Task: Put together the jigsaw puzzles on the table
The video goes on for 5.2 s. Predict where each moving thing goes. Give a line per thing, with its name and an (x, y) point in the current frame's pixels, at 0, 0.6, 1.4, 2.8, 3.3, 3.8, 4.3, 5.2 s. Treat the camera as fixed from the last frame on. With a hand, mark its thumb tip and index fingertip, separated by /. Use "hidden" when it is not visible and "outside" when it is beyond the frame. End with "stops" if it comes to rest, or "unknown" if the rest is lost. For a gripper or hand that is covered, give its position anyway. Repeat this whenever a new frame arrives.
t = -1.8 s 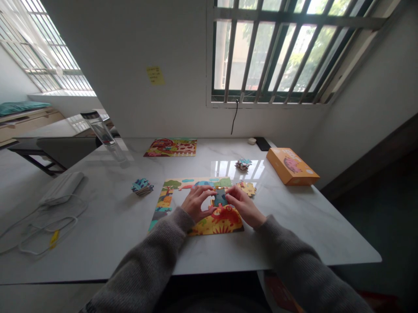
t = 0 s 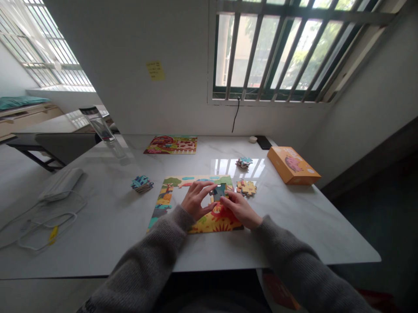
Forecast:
blue and green puzzle piece: (218, 192) (203, 191) (216, 194) stops
left hand: (215, 200)/(218, 185) (200, 199)/(198, 192) (198, 190)/(200, 182) (207, 205)/(213, 198) (212, 209)/(216, 198) (213, 209)/(216, 202) (207, 203)/(211, 197) (207, 202)/(211, 197)
right hand: (220, 197)/(222, 202) (227, 197)/(221, 193) (225, 203)/(219, 196) (223, 195)/(217, 191) (223, 195)/(217, 192) (228, 195)/(219, 187) (251, 193)/(243, 188) (248, 195)/(242, 184)

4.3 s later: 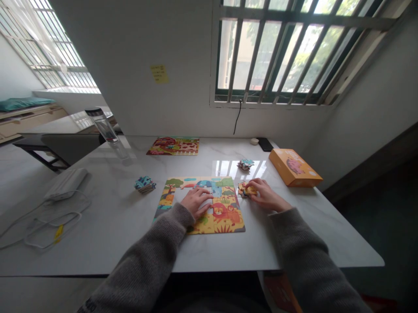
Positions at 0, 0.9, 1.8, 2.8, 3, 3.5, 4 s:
yellow puzzle piece: (248, 189) (247, 189) (221, 199) (214, 202) (215, 199) (216, 199) (204, 196)
left hand: (209, 204)/(213, 198) (208, 203)/(212, 198) (216, 198)/(212, 201) (211, 195)/(213, 190) (213, 198)/(215, 188) (212, 206)/(215, 193) (200, 204)/(199, 195)
right hand: (253, 195)/(245, 190) (249, 196)/(244, 185) (222, 202)/(219, 194) (219, 200)/(217, 194) (220, 199)/(218, 191) (224, 194)/(221, 189) (230, 193)/(226, 189)

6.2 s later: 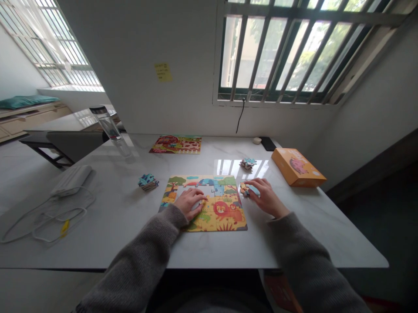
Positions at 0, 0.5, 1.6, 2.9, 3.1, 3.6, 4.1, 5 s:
blue puzzle piece with yellow edge: (249, 189) (253, 190) (206, 197) (207, 199) (209, 196) (210, 198) (206, 191) (209, 192)
left hand: (202, 205)/(207, 201) (202, 204)/(206, 200) (205, 193)/(203, 197) (205, 196)/(208, 189) (206, 204)/(209, 190) (203, 209)/(209, 201) (196, 200)/(200, 196) (203, 197)/(209, 193)
right hand: (249, 190)/(244, 185) (256, 197)/(252, 190) (214, 205)/(210, 192) (214, 211)/(211, 205) (216, 207)/(216, 202) (216, 210)/(217, 205) (224, 198)/(219, 194) (220, 207)/(217, 203)

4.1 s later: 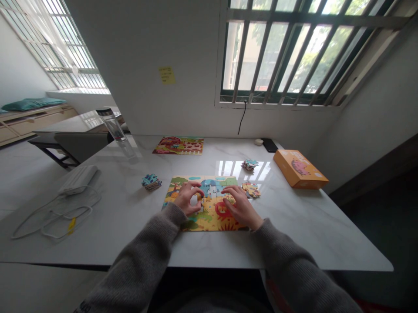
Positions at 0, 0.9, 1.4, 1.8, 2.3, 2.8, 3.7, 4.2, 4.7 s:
yellow and red patterned puzzle piece: (251, 190) (251, 190) (251, 190) (251, 190) (251, 190) (250, 190) (208, 197) (209, 195) (193, 192)
left hand: (198, 201)/(202, 196) (205, 197)/(211, 193) (205, 197)/(212, 193) (212, 200)/(218, 196) (204, 194)/(208, 193) (204, 196)/(208, 196) (210, 191)/(208, 192) (209, 190)/(206, 191) (193, 185)/(194, 183)
right hand: (226, 199)/(221, 195) (222, 207)/(219, 204) (222, 207)/(219, 203) (222, 207)/(219, 203) (235, 196)/(228, 191) (257, 197)/(253, 191) (219, 205)/(208, 194) (215, 199)/(220, 205) (218, 202)/(215, 204)

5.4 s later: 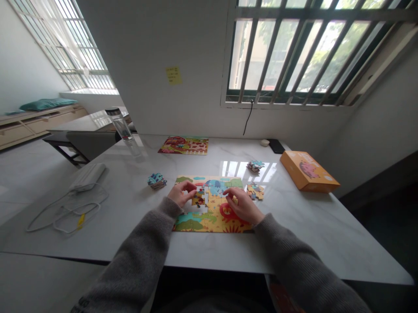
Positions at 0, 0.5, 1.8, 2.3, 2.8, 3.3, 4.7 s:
yellow and red patterned puzzle piece: (199, 197) (212, 202) (200, 205) (200, 207) (200, 208) (200, 207) (209, 204)
left hand: (198, 191)/(196, 190) (209, 197)/(208, 196) (196, 210)/(196, 205) (196, 211)/(201, 205) (196, 210)/(201, 206) (200, 212)/(204, 208) (208, 199)/(208, 200)
right hand: (228, 197)/(224, 197) (215, 203)/(220, 209) (223, 199)/(219, 197) (222, 206)/(217, 205) (221, 206)/(216, 206) (220, 209)/(216, 210) (214, 208)/(218, 212)

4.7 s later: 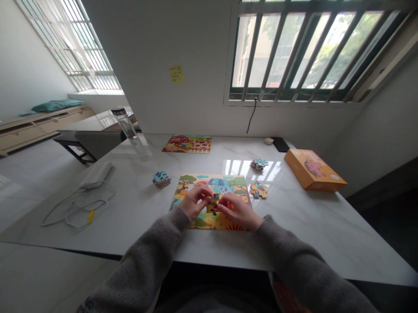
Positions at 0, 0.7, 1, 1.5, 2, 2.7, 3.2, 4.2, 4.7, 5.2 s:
yellow and red patterned puzzle piece: (213, 202) (215, 201) (205, 188) (205, 191) (205, 191) (206, 192) (206, 192) (206, 192) (206, 192) hidden
orange and blue patterned puzzle piece: (259, 190) (259, 190) (259, 190) (259, 190) (259, 190) (259, 190) (259, 190) (258, 191) (245, 190) (208, 197)
left hand: (212, 197)/(212, 198) (210, 207)/(214, 196) (200, 194)/(203, 189) (200, 195)/(204, 192) (201, 195)/(206, 191) (203, 196)/(210, 190) (204, 197)/(210, 192) (200, 194)/(206, 192) (205, 192)/(208, 192) (212, 196)/(209, 198)
right hand: (218, 206)/(222, 210) (219, 200)/(224, 208) (221, 199)/(219, 201) (221, 195)/(217, 198) (215, 195)/(208, 193) (215, 195)/(208, 191) (217, 194)/(210, 190) (256, 197)/(256, 187) (241, 198)/(240, 182) (210, 206)/(205, 192)

